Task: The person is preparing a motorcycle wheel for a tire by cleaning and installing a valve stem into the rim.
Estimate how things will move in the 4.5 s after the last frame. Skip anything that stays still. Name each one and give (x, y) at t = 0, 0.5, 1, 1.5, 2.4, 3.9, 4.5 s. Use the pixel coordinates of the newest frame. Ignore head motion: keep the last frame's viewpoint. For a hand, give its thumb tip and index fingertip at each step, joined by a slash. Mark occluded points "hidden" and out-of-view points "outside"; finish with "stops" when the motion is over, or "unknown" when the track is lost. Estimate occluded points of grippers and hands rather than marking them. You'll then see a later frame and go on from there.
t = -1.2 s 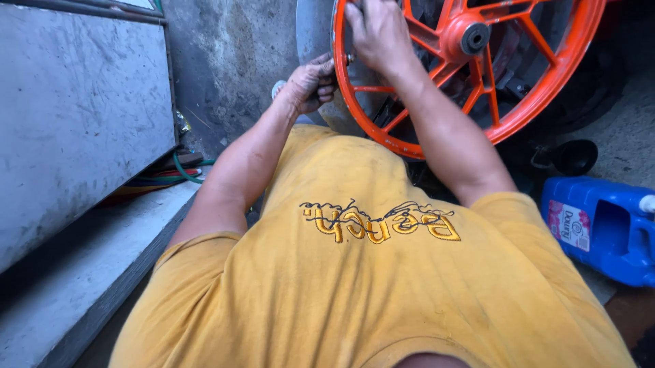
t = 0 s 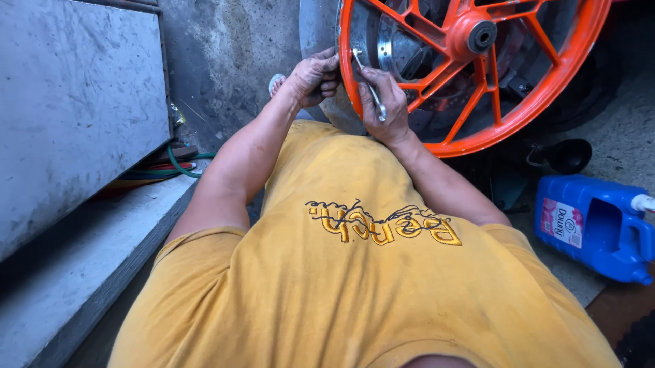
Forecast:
silver combination wrench: (369, 86) (384, 32) (362, 0) (375, 75) (378, 64) (362, 37) (391, 52)
left hand: (342, 56)/(347, 56) (342, 54)/(346, 56) (343, 56)/(347, 57) (342, 55)/(345, 55) (342, 54)/(343, 56) (296, 13)/(336, 16) (338, 67)/(343, 56)
right hand: (365, 81)/(364, 70) (372, 29)/(374, 36) (357, 11)/(367, 12) (365, 66)/(364, 57) (358, 53)/(357, 48) (359, 49)/(361, 57) (364, 55)/(366, 55)

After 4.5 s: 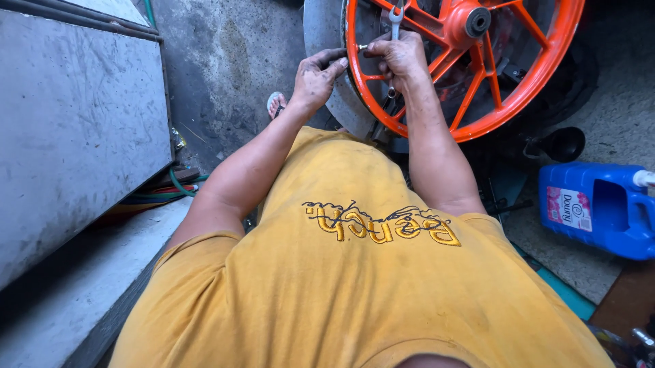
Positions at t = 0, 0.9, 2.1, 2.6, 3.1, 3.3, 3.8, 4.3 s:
silver combination wrench: (395, 41) (394, 37) hidden hidden hidden hidden (382, 4) (371, 34)
small black valve cap: hidden hidden (322, 51) (317, 53) (294, 62) (280, 65) (228, 37) (207, 17)
left hand: (346, 61)/(349, 50) (347, 67)/(350, 55) (321, 59)/(324, 52) (314, 59)/(317, 54) (291, 66)/(295, 61) (278, 69)/(280, 65) (228, 43)/(231, 37) (199, 23)/(206, 17)
right hand: (370, 47)/(371, 46) (375, 32)/(374, 48) (376, 54)/(365, 25) (378, 53)/(369, 30) (368, 39)/(364, 23) (369, 37)/(370, 15) (368, 16)/(373, 16) (360, 48)/(364, 52)

